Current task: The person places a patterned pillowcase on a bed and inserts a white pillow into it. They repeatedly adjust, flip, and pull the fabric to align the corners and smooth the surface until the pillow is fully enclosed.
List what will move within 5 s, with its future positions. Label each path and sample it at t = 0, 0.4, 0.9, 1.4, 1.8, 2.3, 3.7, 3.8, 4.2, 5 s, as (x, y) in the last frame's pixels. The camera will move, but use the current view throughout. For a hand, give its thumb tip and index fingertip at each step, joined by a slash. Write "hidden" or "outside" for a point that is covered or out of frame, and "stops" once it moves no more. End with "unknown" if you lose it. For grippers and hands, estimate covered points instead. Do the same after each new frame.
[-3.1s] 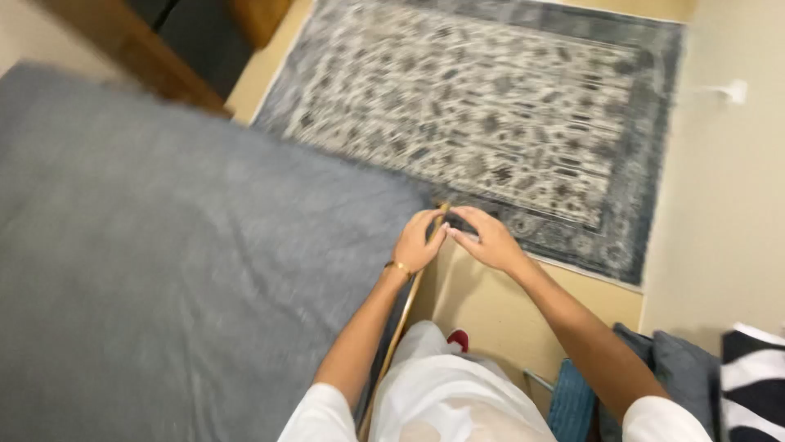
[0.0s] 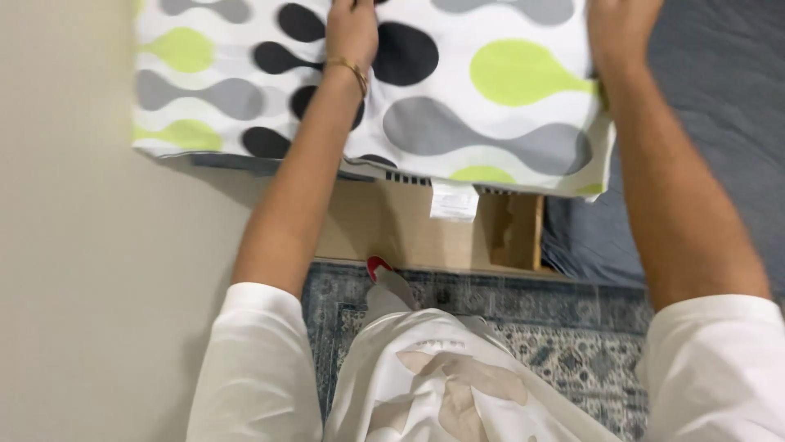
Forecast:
pillow in green, gray and black patterned pillowcase: (472, 80) (597, 50) outside outside outside outside outside outside outside outside
left hand: outside outside/(475, 9) outside outside outside (632, 38)/(565, 68) (542, 14)/(497, 69) (531, 19)/(500, 67) outside/(457, 13) (498, 38)/(490, 60)
right hand: (588, 2)/(599, 1) (683, 17)/(697, 23) outside outside outside (690, 23)/outside outside outside (684, 4)/(681, 23) (591, 17)/outside

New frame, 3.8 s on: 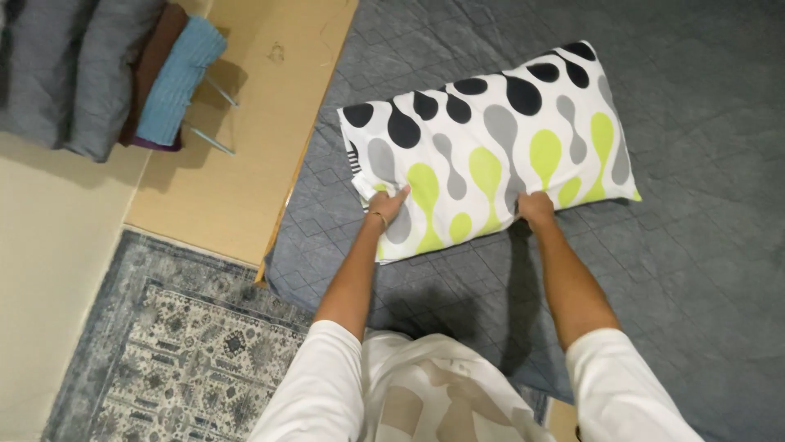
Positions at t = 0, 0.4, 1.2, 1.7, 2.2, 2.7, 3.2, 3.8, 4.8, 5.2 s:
pillow in green, gray and black patterned pillowcase: (486, 152) (503, 189) (500, 196) (495, 195) (500, 199) (493, 197) (489, 196) (433, 197) (438, 197) (430, 193)
left hand: (411, 188)/(394, 200) (397, 140)/(395, 148) (407, 181)/(402, 190) (410, 203)/(404, 207) (442, 219)/(439, 225) (417, 199)/(418, 206) (403, 166)/(406, 167) (378, 158)/(372, 159) (401, 139)/(397, 139) (474, 164)/(471, 161)
right hand: (520, 195)/(530, 203) (492, 248)/(494, 257) (442, 214)/(448, 193) (443, 220)/(447, 195) (448, 221)/(452, 198) (482, 187)/(504, 161) (529, 182)/(557, 174) (507, 191)/(505, 192) (516, 183)/(514, 185) (499, 170)/(495, 172)

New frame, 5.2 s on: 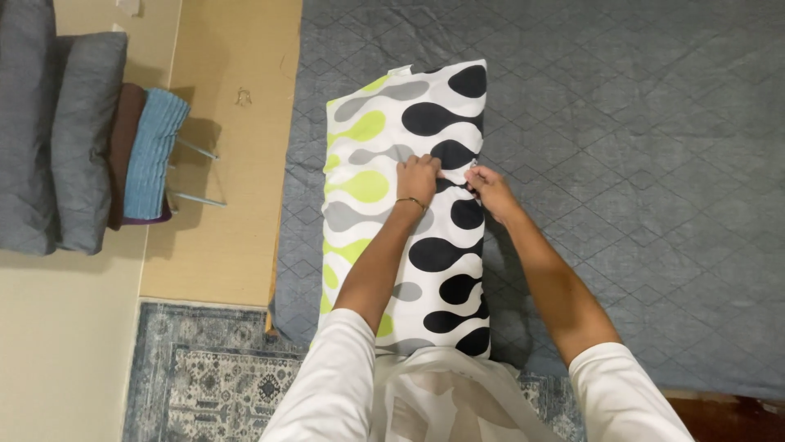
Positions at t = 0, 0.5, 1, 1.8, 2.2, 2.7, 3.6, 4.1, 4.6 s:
pillow in green, gray and black patterned pillowcase: (405, 211) (413, 215) (412, 214) (412, 214) (413, 212) (413, 214) (421, 222) stops
left hand: (441, 173)/(438, 170) (456, 188)/(452, 189) (440, 179)/(434, 181) (469, 180)/(466, 176) (470, 181)/(461, 179) (472, 183)/(465, 183) (479, 220)/(477, 218) (476, 222)/(477, 215) (452, 202)/(446, 204)
right hand: (467, 173)/(464, 175) (470, 193)/(479, 175) (483, 193)/(489, 188) (487, 197)/(493, 191) (489, 190)/(493, 187) (485, 188)/(486, 186) (495, 225)/(494, 224) (490, 219)/(490, 216) (493, 213)/(492, 208)

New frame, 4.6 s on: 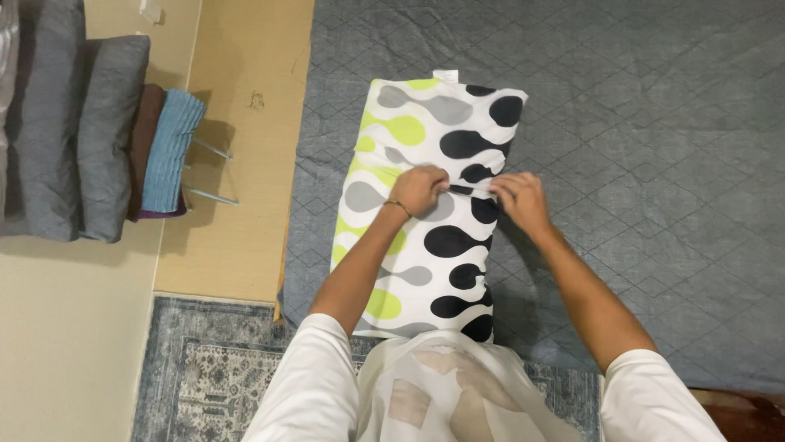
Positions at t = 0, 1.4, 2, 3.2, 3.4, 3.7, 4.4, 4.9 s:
pillow in green, gray and black patterned pillowcase: (423, 206) (431, 206) (433, 205) (410, 181) (410, 181) (414, 187) (427, 198) (433, 189)
left hand: (449, 183)/(443, 185) (409, 184)/(403, 191) (394, 177)/(396, 172) (415, 137)/(418, 126) (413, 134)/(413, 136) (413, 133)/(419, 134) (433, 175)/(433, 177) (435, 163)/(436, 163)
right hand: (488, 193)/(488, 188) (447, 207)/(448, 191) (445, 205)/(447, 207) (449, 143)/(447, 139) (451, 137)/(449, 136) (438, 151)/(439, 141) (450, 164)/(448, 162) (451, 174)/(448, 157)

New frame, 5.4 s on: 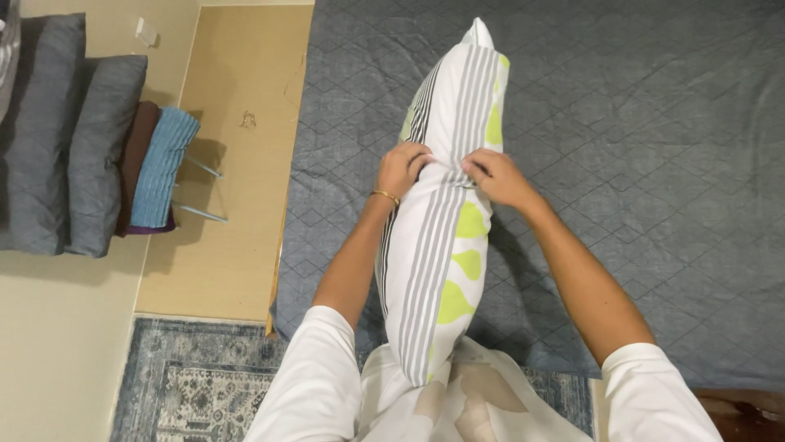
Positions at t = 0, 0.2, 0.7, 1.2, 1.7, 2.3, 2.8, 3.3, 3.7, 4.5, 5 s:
pillow in green, gray and black patterned pillowcase: (442, 203) (440, 203) (428, 199) (433, 199) (436, 219) (442, 217) (433, 183) (420, 167) (424, 171) (417, 221) (403, 223)
left hand: (429, 156)/(431, 156) (424, 162)/(425, 162) (415, 163)/(415, 161) (413, 166)/(415, 166) (428, 189)/(431, 190) (427, 192)/(431, 183) (432, 95)/(435, 100) (382, 177)/(369, 169) (371, 194)/(365, 197) (421, 269)/(417, 271) (372, 220)/(360, 206)
right hand: (463, 166)/(462, 168) (465, 166)/(464, 164) (437, 171)/(436, 173) (443, 173)/(445, 164) (438, 203)/(441, 207) (445, 206)/(445, 202) (470, 118)/(477, 121) (473, 184)/(477, 177) (450, 181)/(453, 168) (426, 199)/(417, 183) (424, 182)/(425, 183)

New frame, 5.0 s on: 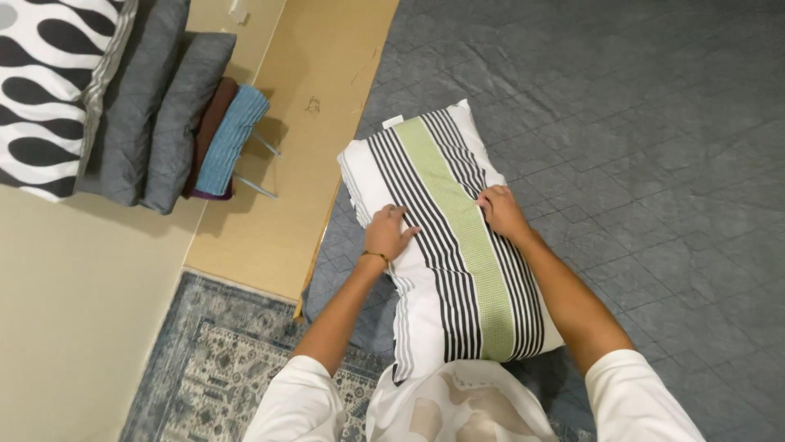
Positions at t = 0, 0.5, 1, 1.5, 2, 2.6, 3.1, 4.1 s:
pillow in green, gray and black patterned pillowcase: (448, 239) (473, 250) (500, 256) (495, 258) (495, 259) (501, 259) stops
left hand: (418, 231)/(409, 214) (451, 216)/(445, 211) (505, 229)/(504, 226) (452, 221)/(449, 219) (448, 232)/(451, 220) (457, 230)/(459, 229) (455, 232)/(453, 232) (459, 217)/(463, 217)
right hand: (477, 202)/(478, 203) (503, 256)/(497, 259) (517, 243)/(512, 237) (496, 256)/(505, 255) (480, 237)/(476, 237) (470, 236)/(468, 232) (476, 228)/(478, 228) (485, 229)/(484, 220)

